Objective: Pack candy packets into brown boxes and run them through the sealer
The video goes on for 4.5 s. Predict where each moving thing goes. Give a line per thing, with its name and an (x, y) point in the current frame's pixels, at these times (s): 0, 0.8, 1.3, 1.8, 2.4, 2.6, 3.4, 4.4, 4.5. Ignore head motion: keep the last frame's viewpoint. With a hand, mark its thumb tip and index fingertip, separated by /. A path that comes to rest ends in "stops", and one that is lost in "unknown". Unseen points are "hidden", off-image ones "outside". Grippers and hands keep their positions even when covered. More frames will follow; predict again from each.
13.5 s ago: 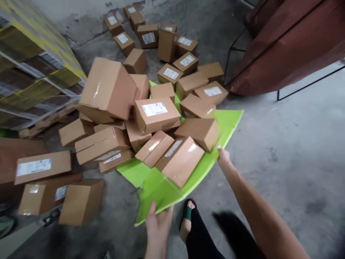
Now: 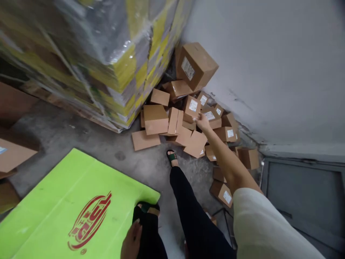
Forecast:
large brown box: (197, 66) (181, 88) (181, 77) stops
brown box with candy packet caught in its seam: hidden hidden hidden (196, 140) (197, 131) (198, 131) (200, 129) stops
left hand: (142, 226)/(147, 220) (188, 114)/(186, 111) unknown

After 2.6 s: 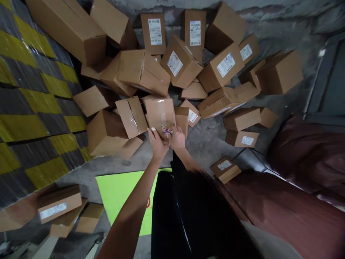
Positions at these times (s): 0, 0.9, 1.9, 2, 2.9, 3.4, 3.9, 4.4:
brown box with candy packet caught in its seam: (161, 117) (160, 114) (160, 114) stops
right hand: (169, 134)/(169, 131) (170, 132)/(168, 130) (168, 131)/(167, 128) (167, 130)/(168, 128) (168, 123)/(171, 118) (167, 125)/(167, 123) (167, 126)/(168, 125) (172, 125)/(171, 122)

